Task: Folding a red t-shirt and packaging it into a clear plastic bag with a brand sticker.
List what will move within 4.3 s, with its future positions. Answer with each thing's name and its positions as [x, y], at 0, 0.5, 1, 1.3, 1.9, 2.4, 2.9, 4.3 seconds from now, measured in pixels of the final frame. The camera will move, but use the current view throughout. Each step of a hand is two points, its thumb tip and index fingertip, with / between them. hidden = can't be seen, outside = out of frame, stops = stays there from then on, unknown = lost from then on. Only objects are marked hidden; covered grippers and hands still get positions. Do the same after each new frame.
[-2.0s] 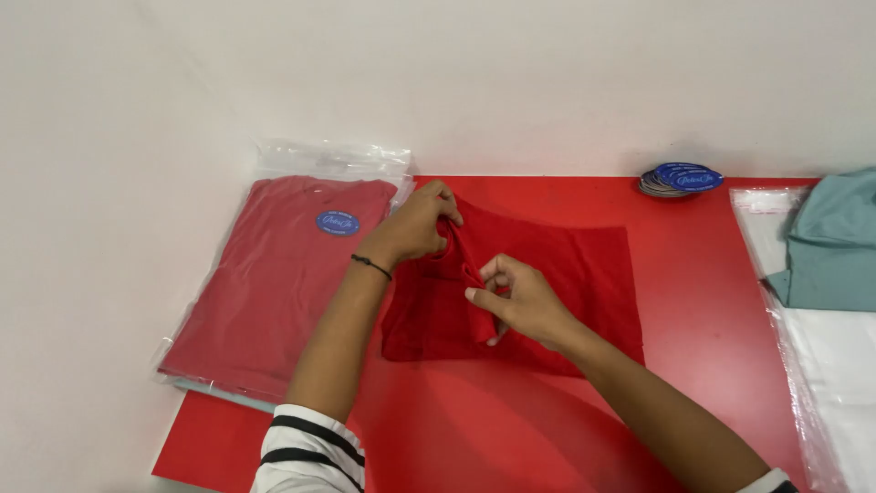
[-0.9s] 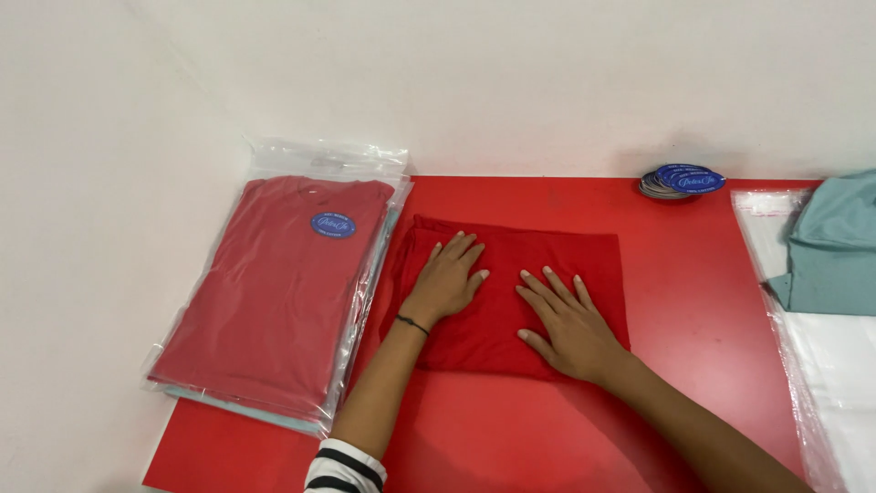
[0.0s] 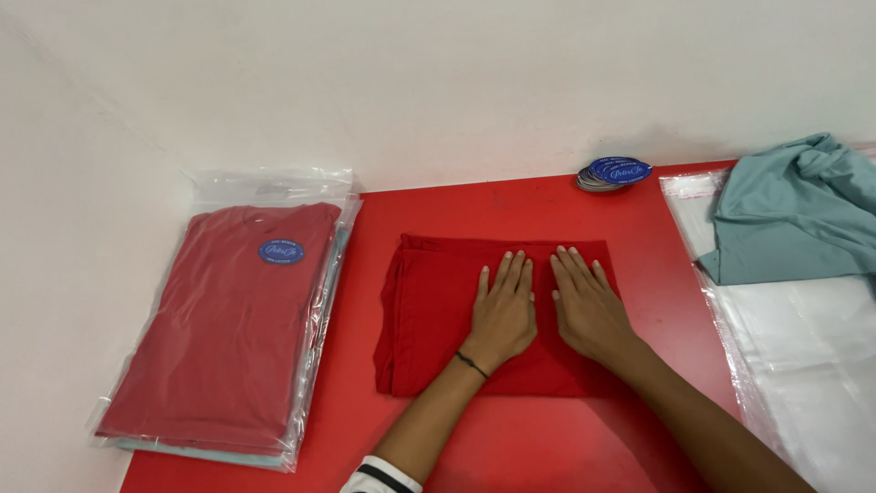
red t-shirt: [500, 318] [500, 318] [500, 318] [500, 318] [503, 320] [515, 298] [517, 332] [516, 330]
left hand: [525, 298]/[530, 263] [437, 278]/[423, 253] [506, 338]/[501, 299] [451, 347]/[446, 303] [482, 393]/[475, 352] [409, 354]/[428, 321] [431, 249]/[414, 226] [451, 284]/[421, 287]
right hand: [557, 290]/[552, 259] [586, 292]/[601, 257] [537, 352]/[547, 301] [580, 364]/[587, 306] [624, 380]/[604, 367] [640, 300]/[635, 276] [639, 267]/[636, 262] [572, 291]/[582, 288]

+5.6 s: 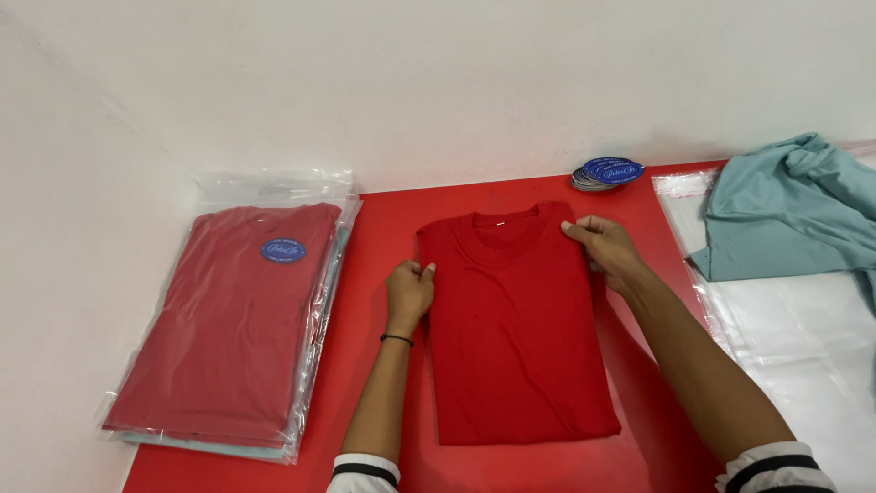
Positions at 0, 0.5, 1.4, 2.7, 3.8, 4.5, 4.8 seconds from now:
left hand: [431, 270]/[420, 273] [432, 245]/[421, 249] [441, 271]/[422, 278] [470, 363]/[464, 352] [452, 414]/[439, 403] [425, 258]/[409, 253] [432, 228]/[425, 224]
right hand: [561, 223]/[565, 232] [565, 213]/[572, 211] [568, 253]/[583, 261] [597, 358]/[581, 348] [623, 402]/[622, 391] [602, 246]/[608, 237] [564, 218]/[579, 219]

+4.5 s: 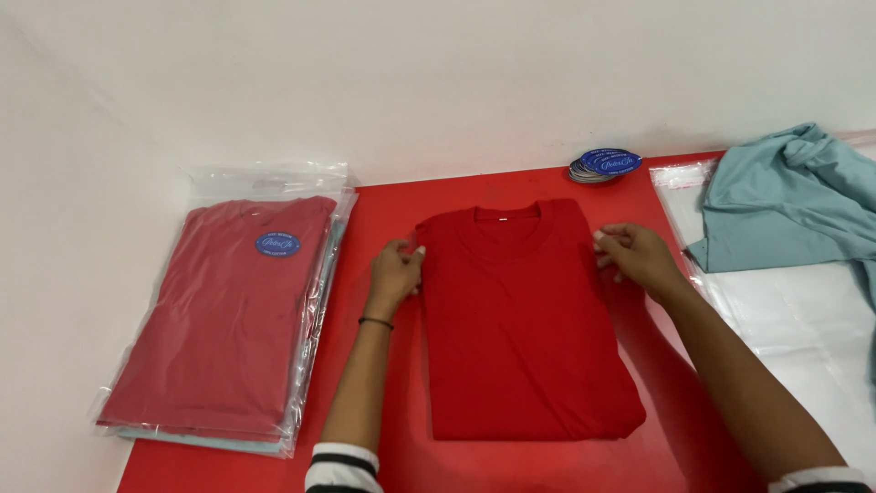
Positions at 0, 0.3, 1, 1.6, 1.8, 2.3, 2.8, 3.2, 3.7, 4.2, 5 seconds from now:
left hand: [422, 251]/[407, 246] [429, 221]/[422, 218] [425, 217]/[421, 215] [503, 249]/[491, 227] stops
right hand: [600, 238]/[606, 230] [562, 211]/[577, 212] [575, 199]/[579, 185] [582, 206]/[600, 204] [583, 237]/[595, 243] [583, 210]/[593, 214] [581, 244]/[594, 253] [578, 290]/[581, 297] [608, 348]/[616, 349] [621, 385]/[631, 386] [642, 433]/[635, 382]

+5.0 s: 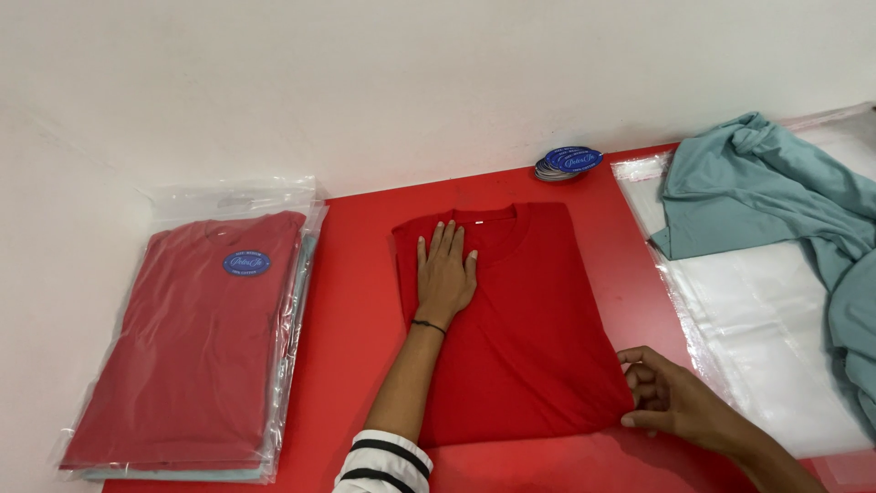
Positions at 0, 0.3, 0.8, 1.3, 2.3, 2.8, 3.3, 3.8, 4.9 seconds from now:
red t-shirt: [506, 326] [507, 326] [505, 326] [499, 325] [533, 312] [530, 316] [527, 312] [533, 314] [517, 309]
left hand: [473, 252]/[461, 228] [473, 251]/[460, 228] [472, 249]/[462, 226] [438, 243]/[410, 222] [520, 275]/[524, 246] [464, 301]/[447, 275] [494, 260]/[479, 235] [458, 258]/[439, 237] [541, 339]/[515, 279]
right hand: [622, 421]/[612, 372] [623, 416]/[620, 373] [596, 373]/[594, 334] [532, 391]/[523, 332] [544, 313]/[561, 272] [605, 279]/[610, 241] [550, 282]/[559, 245] [589, 264]/[608, 227] [562, 267]/[560, 237]

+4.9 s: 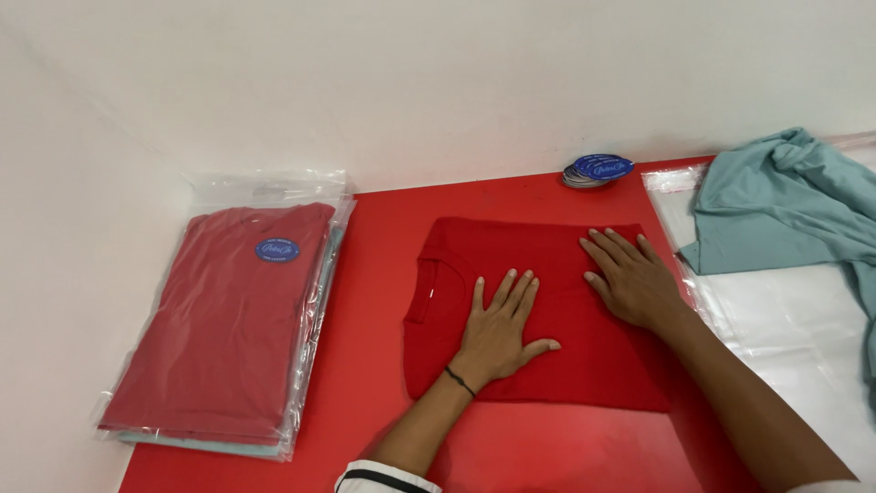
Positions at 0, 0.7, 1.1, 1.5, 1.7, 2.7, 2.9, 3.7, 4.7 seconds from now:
red t-shirt: [537, 312] [496, 334] [493, 326] [502, 330] [503, 327] [500, 329] [498, 332] [548, 335] [548, 335]
left hand: [560, 343]/[536, 282] [476, 284]/[446, 256] [485, 277]/[470, 250] [502, 274]/[505, 250] [522, 267]/[523, 253] [509, 284]/[504, 254] [476, 291]/[466, 260] [441, 283]/[434, 254] [462, 318]/[455, 279]
right hand: [584, 274]/[584, 244] [531, 366]/[515, 347] [569, 332]/[568, 294] [583, 322]/[579, 293] [555, 321]/[558, 283] [529, 286]/[526, 254] [541, 284]/[541, 253] [610, 294]/[635, 265] [602, 316]/[622, 267]

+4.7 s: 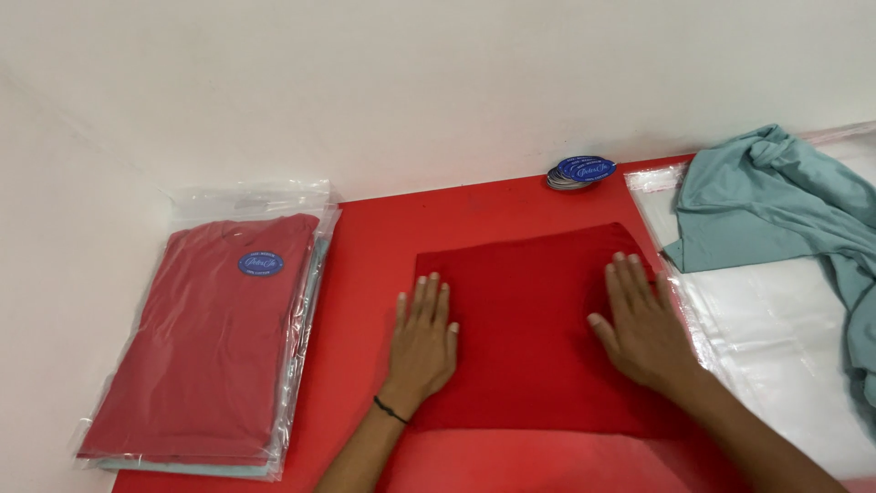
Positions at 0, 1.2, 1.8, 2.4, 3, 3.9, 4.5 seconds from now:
red t-shirt: [539, 337] [542, 334] [542, 334] [542, 334] [542, 332] [542, 329] [542, 316]
left hand: [452, 324]/[444, 285] [486, 293]/[470, 261] [475, 270]/[480, 269] [435, 211]/[442, 215] [441, 268]/[423, 251] [436, 255]/[432, 242] [431, 254]/[436, 237]
right hand: [591, 316]/[609, 265] [604, 371]/[609, 317] [605, 370]/[610, 317] [603, 370]/[610, 317] [607, 243]/[630, 221] [578, 263]/[597, 242] [620, 262]/[622, 233]

